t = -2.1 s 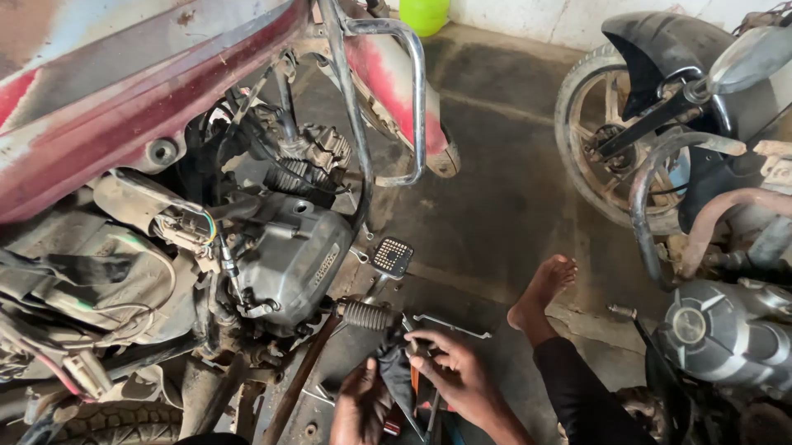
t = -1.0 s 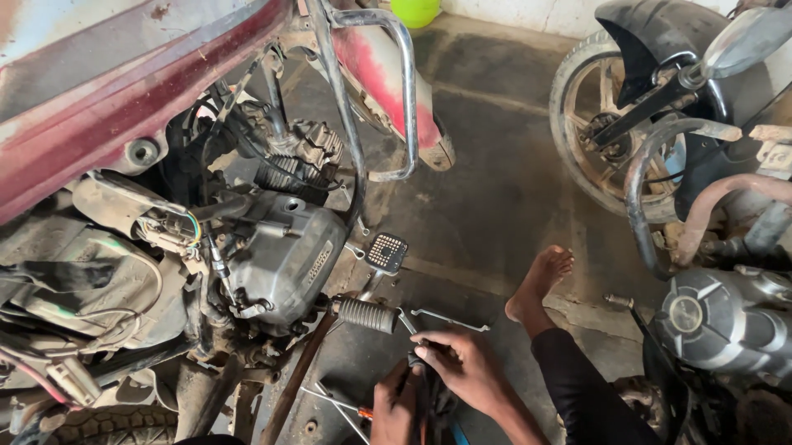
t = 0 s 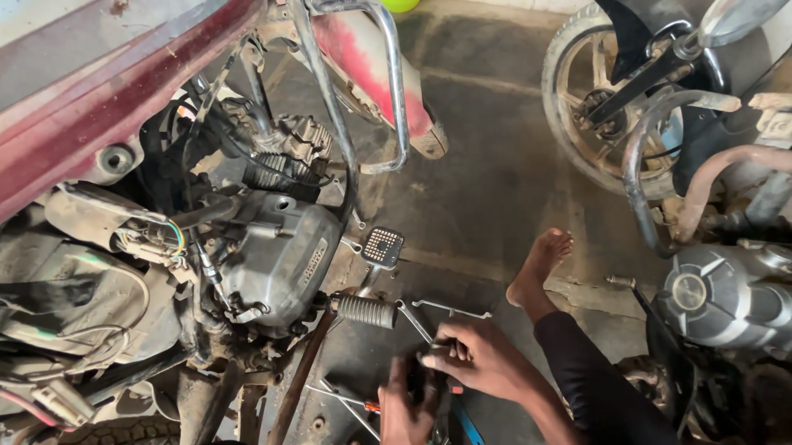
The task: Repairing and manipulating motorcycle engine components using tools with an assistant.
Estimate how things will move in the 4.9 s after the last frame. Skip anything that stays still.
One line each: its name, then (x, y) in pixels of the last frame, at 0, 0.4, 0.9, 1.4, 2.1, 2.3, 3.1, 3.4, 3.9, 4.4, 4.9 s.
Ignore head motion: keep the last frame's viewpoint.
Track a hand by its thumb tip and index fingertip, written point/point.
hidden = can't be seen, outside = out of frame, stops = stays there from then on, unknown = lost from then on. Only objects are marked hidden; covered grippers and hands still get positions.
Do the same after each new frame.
orange dipstick with dark cap: (438, 357) (432, 363) (443, 362) (437, 378) (445, 362) (441, 346) (439, 354) (440, 361) (431, 361) (483, 330) (436, 351)
left hand: (431, 375)/(420, 347) (436, 385)/(412, 350) (433, 374)/(410, 341) (428, 369)/(409, 344) (436, 370)/(412, 343) (434, 367)/(407, 346) (436, 377)/(419, 351) (436, 374)/(414, 342) (420, 366)/(401, 338) (431, 389)/(415, 364) (432, 375)/(416, 347)
right hand: (427, 363)/(449, 355) (431, 378)/(427, 360) (430, 354)/(448, 346) (420, 359)/(443, 361) (427, 339)/(449, 329) (424, 344)/(447, 336) (429, 332)/(424, 329) (420, 341)/(432, 332) (421, 352)/(429, 344) (484, 298)/(494, 299) (419, 355)/(430, 336)

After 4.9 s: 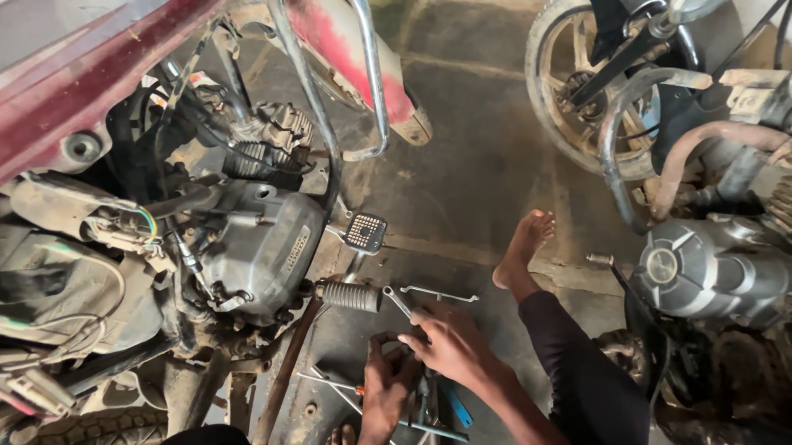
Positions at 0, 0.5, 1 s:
orange dipstick with dark cap: (421, 336) (457, 296) (464, 304)
dark cloth rag: (407, 371) (404, 386) (427, 370)
left hand: (418, 360)/(402, 333) (416, 375)/(397, 364) (424, 365)/(406, 329)
right hand: (403, 340)/(414, 322) (473, 263)/(479, 268) (477, 271)/(492, 265)

